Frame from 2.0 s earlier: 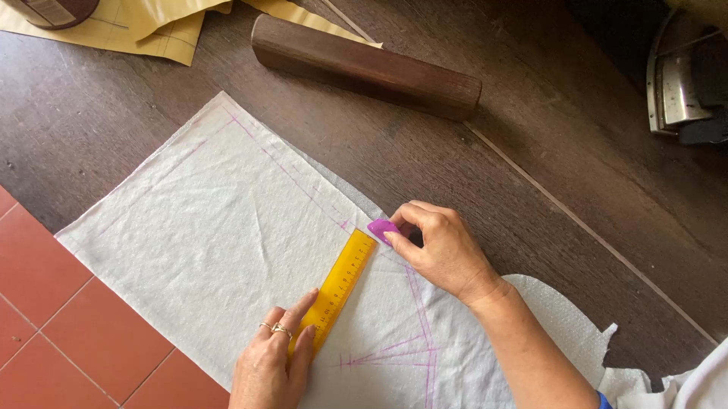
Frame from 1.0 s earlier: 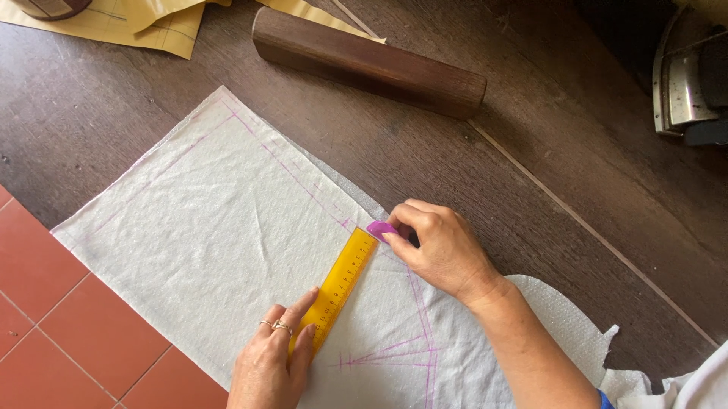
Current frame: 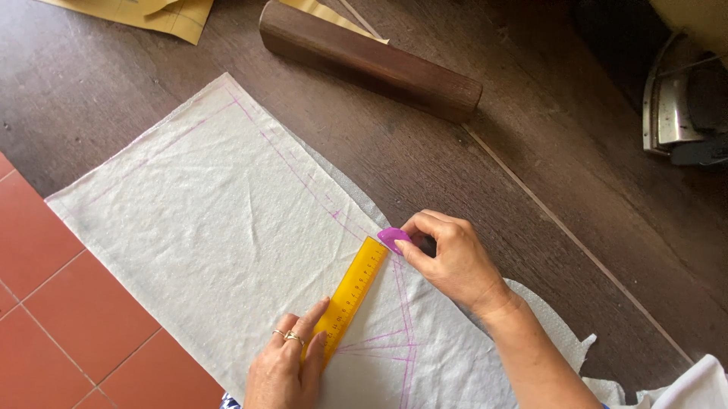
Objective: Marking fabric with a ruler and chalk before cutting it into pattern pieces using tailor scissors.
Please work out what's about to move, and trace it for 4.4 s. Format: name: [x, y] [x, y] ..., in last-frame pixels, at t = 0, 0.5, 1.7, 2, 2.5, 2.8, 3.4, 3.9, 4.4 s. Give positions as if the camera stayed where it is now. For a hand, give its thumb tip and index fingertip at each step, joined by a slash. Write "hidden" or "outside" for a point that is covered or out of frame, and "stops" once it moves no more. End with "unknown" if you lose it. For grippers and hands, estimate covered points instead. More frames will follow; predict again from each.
yellow ruler: [346, 302] [345, 301] [358, 307] [359, 308] [357, 306] [327, 314] [204, 389] [522, 210] [549, 214]
purple tailor's chalk: [394, 239] [393, 238] [410, 251] [408, 248] [406, 250] [479, 301] [477, 373] [660, 280] [501, 264]
left hand: [318, 337]/[323, 301] [319, 336]/[324, 299] [329, 342]/[335, 307] [330, 342]/[337, 308] [331, 343]/[335, 307] [303, 343]/[307, 309] [414, 402]/[441, 365] [316, 292]/[317, 251] [335, 262]/[348, 210]
right hand: [396, 242]/[403, 246] [394, 241]/[402, 243] [409, 254]/[417, 259] [411, 250]/[419, 255] [407, 254]/[414, 255] [478, 308]/[480, 306] [489, 379]/[475, 366] [665, 286]/[658, 284] [514, 268]/[499, 255]

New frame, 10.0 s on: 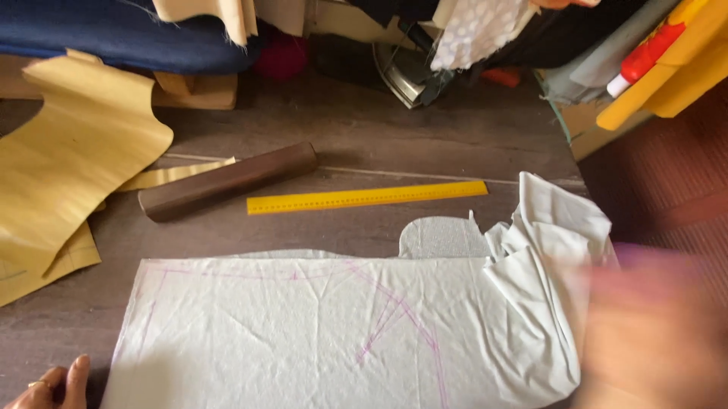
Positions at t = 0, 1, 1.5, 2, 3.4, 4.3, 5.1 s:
purple tailor's chalk: [643, 259] [347, 217] stops
white marked fabric: [358, 329] [358, 329] [358, 329] [371, 331] [395, 325] [391, 323] [398, 327]
right hand: [531, 275]/[518, 263] [451, 227]/[453, 216] [577, 300]/[598, 305] [599, 272]/[617, 262] [551, 258]/[557, 254] [564, 252]/[558, 250] [577, 285]/[564, 250]

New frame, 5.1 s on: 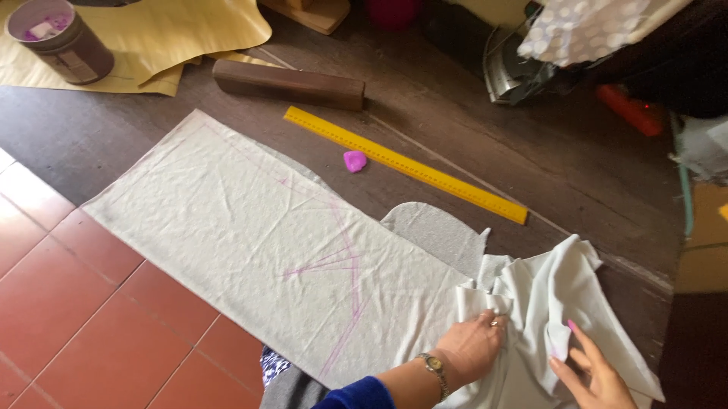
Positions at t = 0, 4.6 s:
white marked fabric: [341, 278] [148, 170]
left hand: [487, 340]/[503, 319] outside
right hand: [555, 367]/[570, 324] outside

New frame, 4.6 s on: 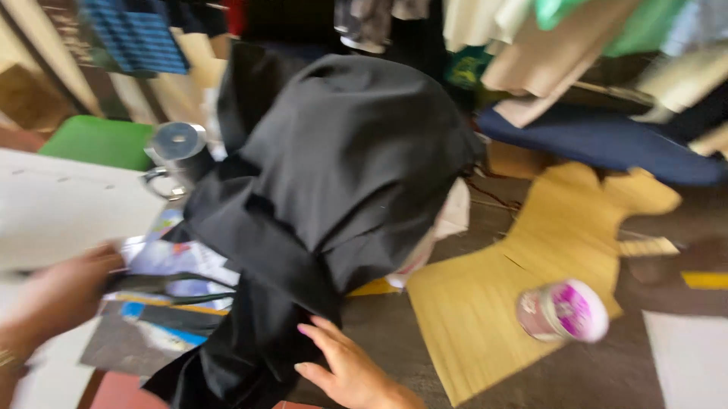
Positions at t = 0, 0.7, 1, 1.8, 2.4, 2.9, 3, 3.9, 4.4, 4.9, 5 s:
large dark tailor scissors: [171, 287] outside outside outside outside outside outside outside outside outside outside
right hand: [300, 366]/[302, 326] outside outside unknown

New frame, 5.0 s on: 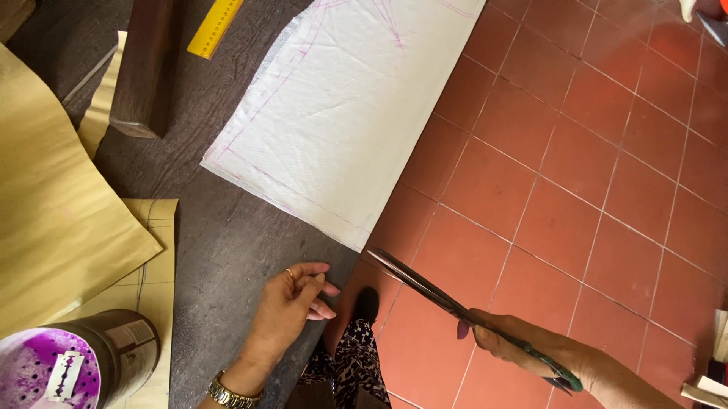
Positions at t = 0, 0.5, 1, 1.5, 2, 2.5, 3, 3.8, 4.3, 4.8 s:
white marked fabric: [345, 106] [345, 106] [344, 104] [344, 104] [345, 105] [345, 105] [344, 105] [346, 104] [346, 103] [345, 91]
large dark tailor scissors: [464, 315] [457, 304] [438, 285] [436, 286] [437, 286] [438, 285] [437, 280] [414, 268] [415, 267] [401, 259]
left hand: [322, 276]/[330, 270] [335, 257]/[341, 258] [353, 242]/[360, 256] [354, 248]/[360, 255] [355, 248]/[359, 256] [354, 250]/[358, 255] [353, 251]/[358, 257] [354, 253]/[358, 258] [352, 253]/[359, 258] [316, 232]/[320, 238]
right hand: [477, 327]/[460, 344] [468, 311]/[456, 333] [445, 293]/[438, 317] [437, 299]/[450, 314] [434, 299]/[458, 310] [433, 296]/[459, 308] [436, 293]/[452, 310] [411, 273]/[436, 297] [407, 276]/[437, 292] [394, 266]/[422, 285]

